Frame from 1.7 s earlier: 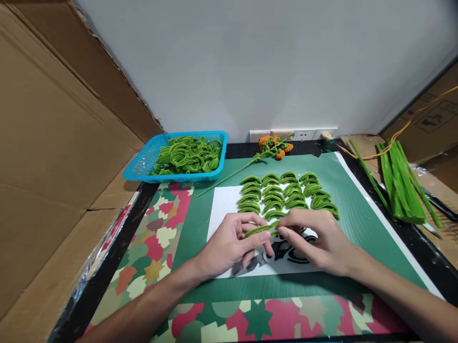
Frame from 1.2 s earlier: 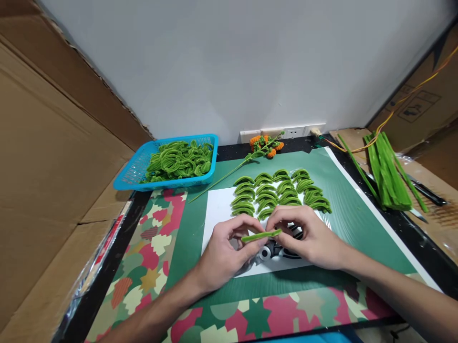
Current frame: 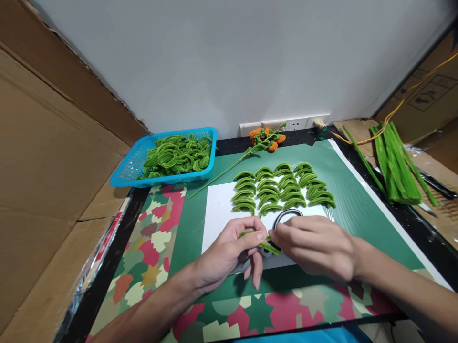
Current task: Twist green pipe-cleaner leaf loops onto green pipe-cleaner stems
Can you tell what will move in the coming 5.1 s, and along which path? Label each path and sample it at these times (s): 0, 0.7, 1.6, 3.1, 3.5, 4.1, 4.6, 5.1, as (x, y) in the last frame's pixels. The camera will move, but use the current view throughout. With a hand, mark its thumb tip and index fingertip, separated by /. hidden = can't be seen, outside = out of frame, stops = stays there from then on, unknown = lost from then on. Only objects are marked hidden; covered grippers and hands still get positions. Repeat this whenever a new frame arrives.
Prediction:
black and white scissors: (270, 244) (270, 244) (270, 244) (270, 244) (270, 244) (272, 248) (272, 253) (273, 267)
green pipe cleaner: (260, 241) (268, 237) (258, 236) (259, 231) (266, 230) (252, 216) (233, 219) (215, 216)
left hand: (272, 230)/(262, 242) (258, 234)/(267, 231) (268, 226)/(264, 235) (265, 232)/(270, 228) (266, 225)/(273, 240) (254, 215)/(250, 214) (238, 215)/(228, 221) (226, 214)/(217, 216)
right hand: (286, 248)/(275, 256) (266, 234)/(273, 241) (282, 232)/(275, 236) (271, 223)/(274, 233) (270, 216)/(277, 230) (289, 243)/(282, 238) (309, 247)/(270, 236) (310, 250)/(284, 250)

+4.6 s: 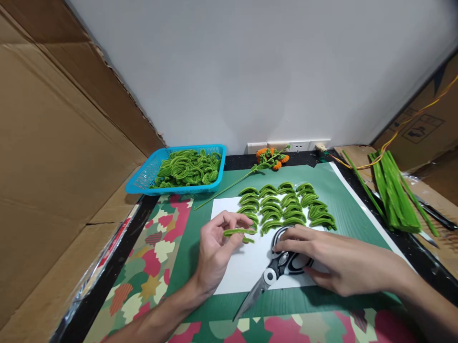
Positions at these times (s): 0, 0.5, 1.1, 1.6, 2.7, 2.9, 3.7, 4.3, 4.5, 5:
black and white scissors: (276, 271) (276, 286) (279, 236) (270, 256) (276, 255) (278, 254) (281, 258) (276, 250) stops
green pipe cleaner: (240, 232) (223, 229) (227, 202) (234, 204) (253, 233) (255, 231) (255, 234) (253, 232) stops
left hand: (245, 229)/(235, 235) (234, 227)/(225, 229) (232, 209)/(230, 206) (231, 211)/(240, 216) (256, 235)/(266, 243) (255, 235)/(263, 251) (252, 238)/(267, 236) (255, 236)/(258, 256) (255, 237)/(258, 257) (260, 235)/(257, 259)
right hand: (312, 269)/(274, 254) (313, 272)/(287, 270) (298, 265)/(263, 236) (276, 284)/(255, 280) (271, 294)/(261, 268) (271, 291)/(252, 257) (278, 299)/(248, 254) (273, 283)/(251, 247) (270, 277)/(250, 242) (266, 274)/(251, 232)

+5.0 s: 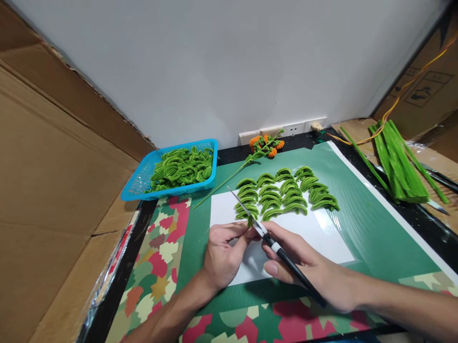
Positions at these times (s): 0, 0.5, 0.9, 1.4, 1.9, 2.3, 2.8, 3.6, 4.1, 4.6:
black and white scissors: (269, 240) (266, 242) (271, 244) (285, 206) (276, 213) (273, 217) (266, 239) (271, 245) (266, 243) (266, 243)
green pipe cleaner: (250, 223) (250, 225) (250, 223) (246, 221) (248, 235) (240, 253) (241, 261) (243, 274) (252, 240) (260, 241)
green pipe cleaner piece: hidden hidden hidden (246, 227) (244, 244) (252, 269) (264, 310) stops
left hand: (257, 227)/(257, 251) (258, 232)/(259, 251) (257, 227)/(261, 246) (250, 223)/(261, 226) (248, 237)/(257, 247) (259, 241)/(259, 268) (274, 307)/(301, 271) (253, 263)/(259, 273) (247, 239)/(261, 242) (257, 236)/(261, 216)
right hand: (263, 268)/(247, 226) (261, 274)/(243, 235) (271, 278)/(251, 235) (280, 228)/(271, 201) (271, 238)/(268, 211) (280, 231)/(269, 212) (281, 241)/(262, 230) (278, 248)/(262, 246) (278, 246)/(262, 242) (276, 234)/(266, 229)

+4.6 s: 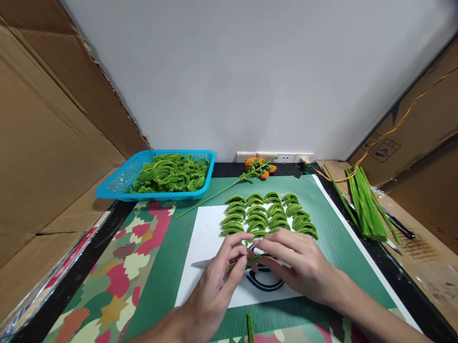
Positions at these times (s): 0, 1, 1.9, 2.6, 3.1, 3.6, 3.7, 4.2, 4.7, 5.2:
green pipe cleaner: (247, 262) (260, 253) (264, 255) (259, 257) (254, 261) (257, 264) (257, 261) (248, 251) (252, 253) (249, 255)
left hand: (244, 256)/(250, 236) (251, 254)/(255, 262) (254, 259)/(248, 275) (259, 267)/(256, 280) (251, 260)/(251, 275) (252, 261)/(250, 276) (252, 260)/(251, 273) (246, 248)/(247, 250) (251, 251)/(247, 250) (252, 248)/(248, 257)
right hand: (264, 257)/(255, 250) (274, 249)/(273, 258) (270, 260)/(272, 264) (263, 252)/(252, 252) (263, 267)/(251, 270) (262, 271)/(267, 283) (260, 268)/(268, 282) (253, 263)/(254, 259) (267, 250)/(255, 249) (260, 255)/(253, 253)

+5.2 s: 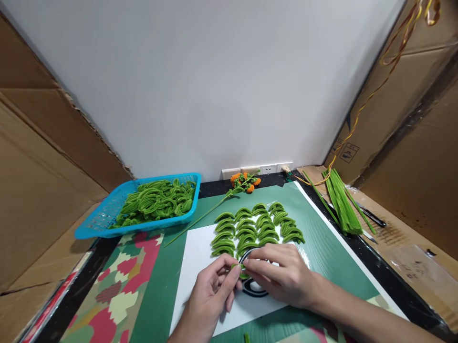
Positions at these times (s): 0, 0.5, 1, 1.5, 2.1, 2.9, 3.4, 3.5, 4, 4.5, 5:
left hand: (243, 265)/(241, 275) (242, 265)/(239, 283) (246, 274)/(243, 282) (243, 274)/(243, 280) (247, 274)/(243, 284) (241, 272)/(239, 276) (233, 278)/(249, 281) (231, 279)/(251, 282) (244, 273)/(244, 282) (229, 285)/(249, 284) (243, 271)/(249, 278)
right hand: (251, 270)/(244, 269) (252, 273)/(245, 272) (249, 270)/(251, 276) (242, 275)/(247, 279) (258, 279)/(247, 274) (248, 273)/(246, 269) (243, 272)/(249, 279) (243, 272)/(251, 280) (254, 275)/(248, 273) (243, 273)/(252, 282) (260, 278)/(249, 281)

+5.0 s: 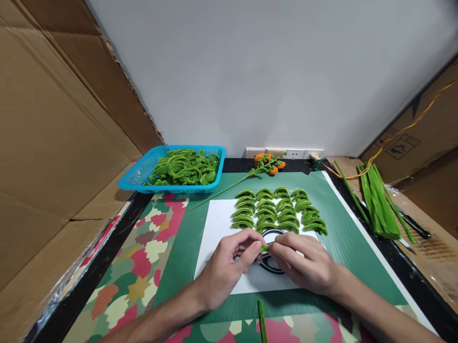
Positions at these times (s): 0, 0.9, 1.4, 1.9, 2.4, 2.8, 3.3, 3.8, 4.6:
left hand: (263, 243)/(266, 251) (255, 255)/(269, 259) (258, 245)/(261, 250) (260, 245)/(262, 248) (258, 239)/(257, 253) (261, 248)/(261, 260) (266, 243)/(265, 243) (269, 249)/(266, 256) (272, 246)/(263, 247)
right hand: (279, 253)/(268, 253) (268, 245)/(268, 256) (272, 244)/(268, 246) (271, 242)/(271, 246) (271, 240)/(269, 243) (273, 242)/(272, 249) (274, 248)/(271, 246) (275, 252)/(272, 254) (272, 248)/(269, 247)

